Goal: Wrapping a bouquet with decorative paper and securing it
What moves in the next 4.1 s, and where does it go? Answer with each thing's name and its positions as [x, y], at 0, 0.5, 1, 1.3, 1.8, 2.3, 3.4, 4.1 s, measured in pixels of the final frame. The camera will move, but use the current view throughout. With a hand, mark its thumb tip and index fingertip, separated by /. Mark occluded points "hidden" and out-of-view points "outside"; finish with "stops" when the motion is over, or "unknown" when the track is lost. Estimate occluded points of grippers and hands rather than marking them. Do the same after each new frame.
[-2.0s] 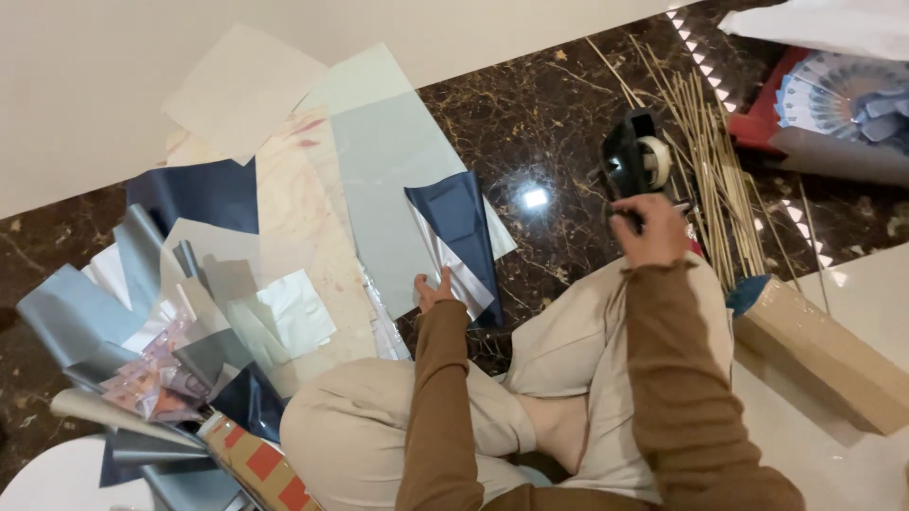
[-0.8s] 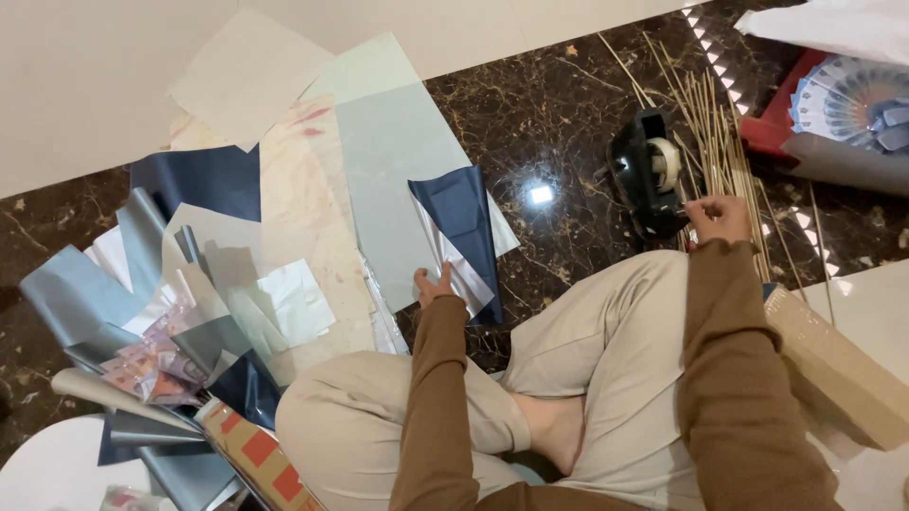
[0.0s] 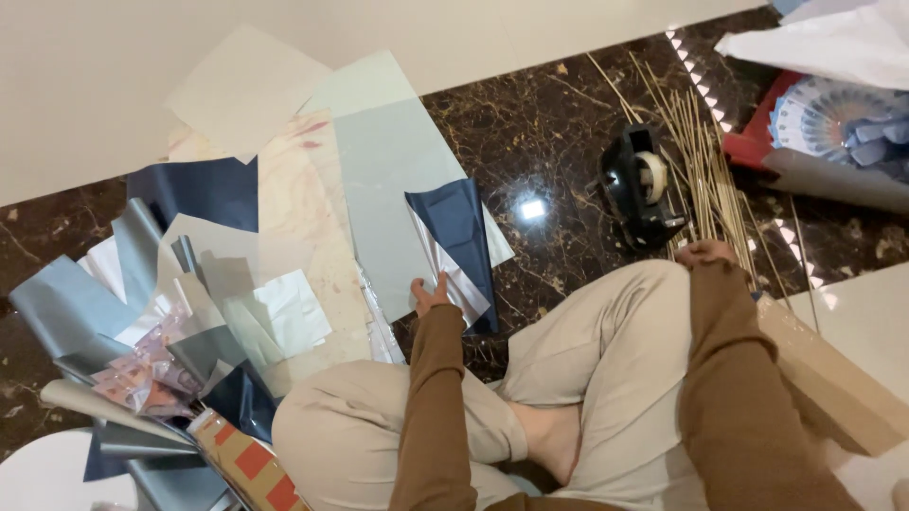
folded navy and silver wrapping paper: [454, 248] [451, 240] [454, 238] [455, 236] [456, 234] stops
left hand: [464, 300]/[434, 271] [443, 270]/[422, 276] [467, 302]/[438, 280] [469, 296]/[443, 267] [471, 292]/[463, 270] [466, 290]/[463, 269] [457, 292]/[432, 279] [454, 279]/[448, 287]
right hand: [680, 234]/[675, 242] [483, 267]/[471, 255] [469, 277]/[462, 265] [471, 278]/[465, 263] [472, 279]/[466, 263] [486, 270]/[483, 246] [467, 280]/[463, 286] [468, 293]/[471, 284]

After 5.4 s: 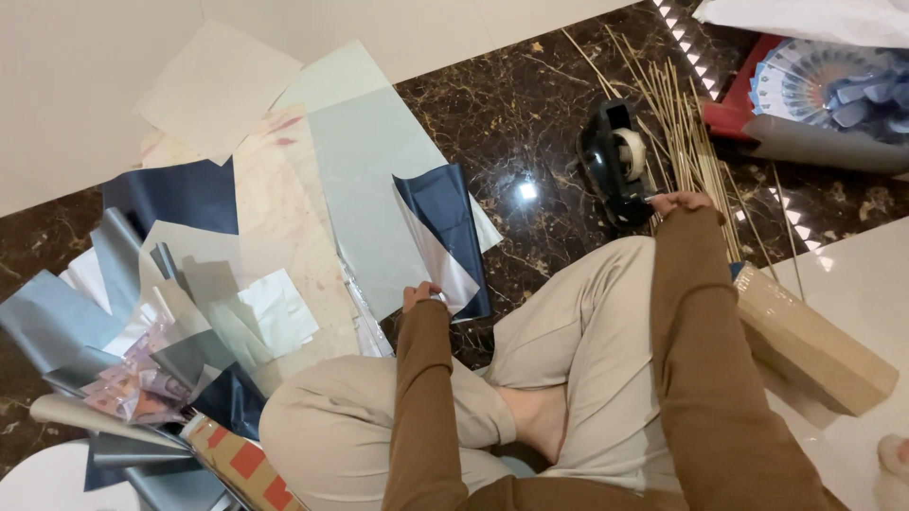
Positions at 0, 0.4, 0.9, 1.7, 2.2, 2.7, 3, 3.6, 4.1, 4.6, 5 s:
left hand: [447, 311]/[438, 296] [442, 308]/[431, 294] [436, 310]/[427, 286] [447, 314]/[433, 292] [429, 288]/[426, 283] [427, 294]/[425, 286] [426, 294]/[423, 285] [433, 302]/[430, 291] [433, 301]/[432, 296] [436, 304]/[435, 295] [349, 307]/[323, 291]
right hand: [657, 190]/[660, 194] [671, 194]/[656, 199] [542, 227]/[537, 211] [441, 299]/[433, 290] [439, 304]/[428, 291] [439, 304]/[428, 291] [438, 303]/[429, 290] [436, 300]/[427, 289] [439, 317]/[427, 297] [437, 332]/[434, 308] [459, 291]/[473, 268]

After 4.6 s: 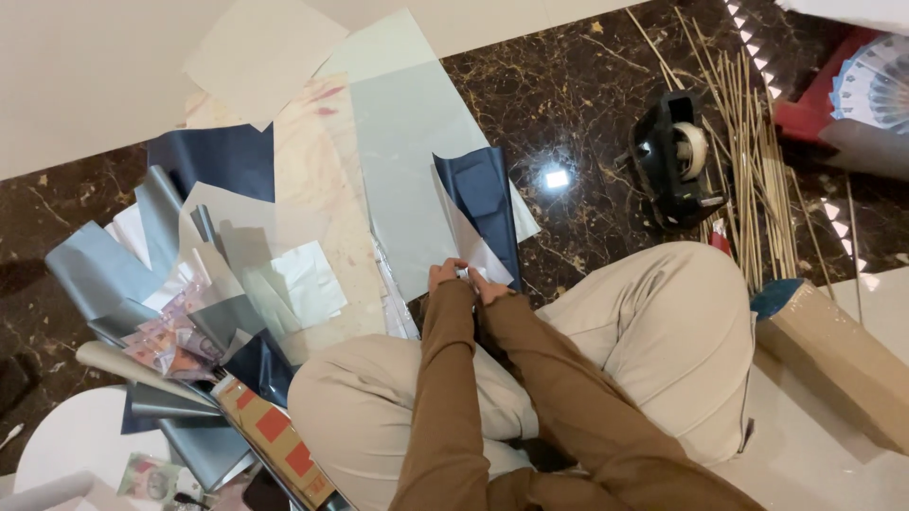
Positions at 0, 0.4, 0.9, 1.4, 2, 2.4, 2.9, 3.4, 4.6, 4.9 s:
folded navy and silver wrapping paper: [479, 216] [476, 229] [473, 233] [472, 229] [471, 229] [469, 229] [469, 228] [470, 228] [435, 208] [442, 209]
money bouquet with cardboard base: [216, 373] [216, 373] [221, 381] [222, 377] [224, 370] [224, 369] [211, 370] [170, 368] [500, 230] [515, 225]
left hand: [473, 286]/[472, 277] [395, 281]/[371, 263] [276, 436]/[254, 456] [284, 431]/[261, 449] [287, 426]/[264, 447] [288, 425]/[260, 448] [265, 432]/[246, 454] [228, 437]/[227, 438] [509, 261]/[477, 263] [472, 242]/[464, 254]
right hand: [471, 314]/[470, 290] [499, 275]/[515, 254] [503, 283]/[511, 264] [508, 283]/[513, 259] [505, 280]/[513, 258] [506, 282]/[513, 259] [508, 284]/[515, 258] [509, 285]/[514, 260] [524, 258]/[533, 241] [529, 257]/[539, 241]

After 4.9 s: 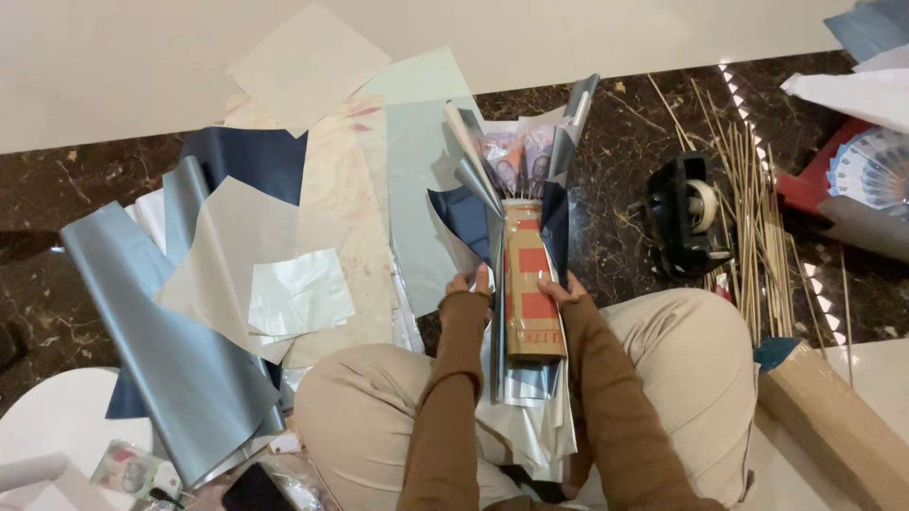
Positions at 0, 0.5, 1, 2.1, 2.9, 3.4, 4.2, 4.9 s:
folded navy and silver wrapping paper: [460, 231] [469, 237] [480, 245] [424, 253] [422, 243] [413, 238] [419, 231] [418, 229]
money bouquet with cardboard base: [527, 255] [532, 257] [534, 250] [481, 258] [481, 246] [481, 234] [471, 243] [469, 243]
left hand: [484, 267]/[473, 278] [486, 302]/[471, 298] [481, 300]/[465, 291] [442, 291]/[421, 288] [441, 273]/[425, 277] [438, 272]/[423, 280] [451, 264]/[438, 259] [458, 270]/[443, 249]
right hand: [539, 287]/[548, 274] [539, 287]/[552, 269] [542, 282]/[553, 262] [495, 284]/[503, 266] [490, 272]/[504, 248] [493, 260]/[503, 237] [488, 275]/[508, 242] [485, 279]/[504, 243]

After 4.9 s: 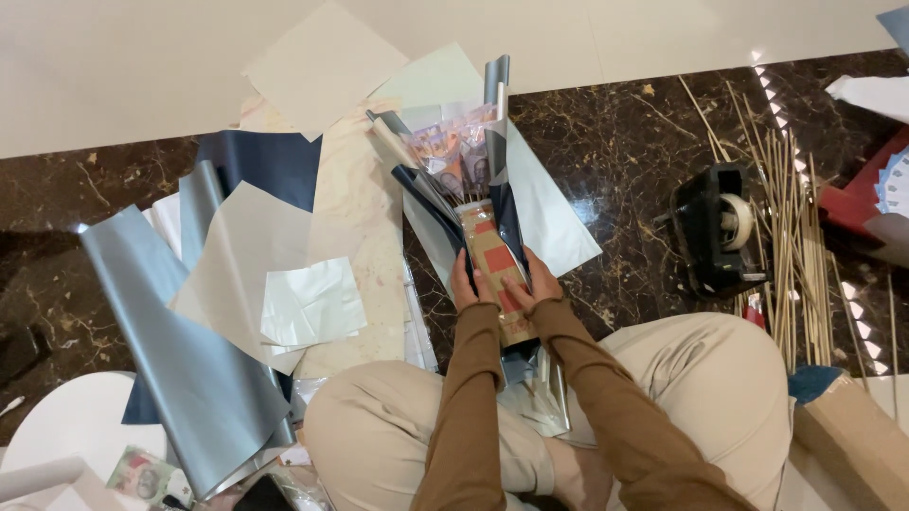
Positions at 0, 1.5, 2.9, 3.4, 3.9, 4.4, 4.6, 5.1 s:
left hand: [475, 269]/[460, 248] [466, 268]/[457, 268] [477, 257]/[455, 242] [467, 262]/[456, 249] [467, 256]/[449, 249] [451, 243]/[455, 244] [467, 253]/[458, 243] [465, 250]/[447, 254]
right hand: [502, 279]/[521, 242] [505, 263]/[524, 229] [502, 271]/[519, 233] [505, 276]/[521, 236] [496, 282]/[506, 246] [480, 290]/[495, 270] [483, 290]/[497, 270] [488, 294]/[509, 236]

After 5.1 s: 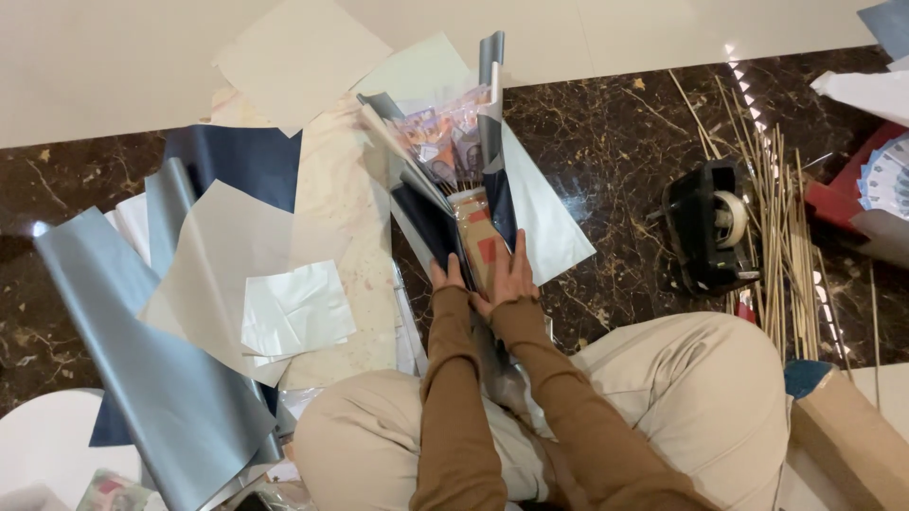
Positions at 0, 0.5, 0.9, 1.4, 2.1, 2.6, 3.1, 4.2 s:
left hand: [449, 249]/[431, 254] [460, 266]/[442, 259] [451, 263]/[441, 267] stops
right hand: [475, 296]/[495, 236] [475, 297]/[484, 248] [477, 303]/[482, 253] stops

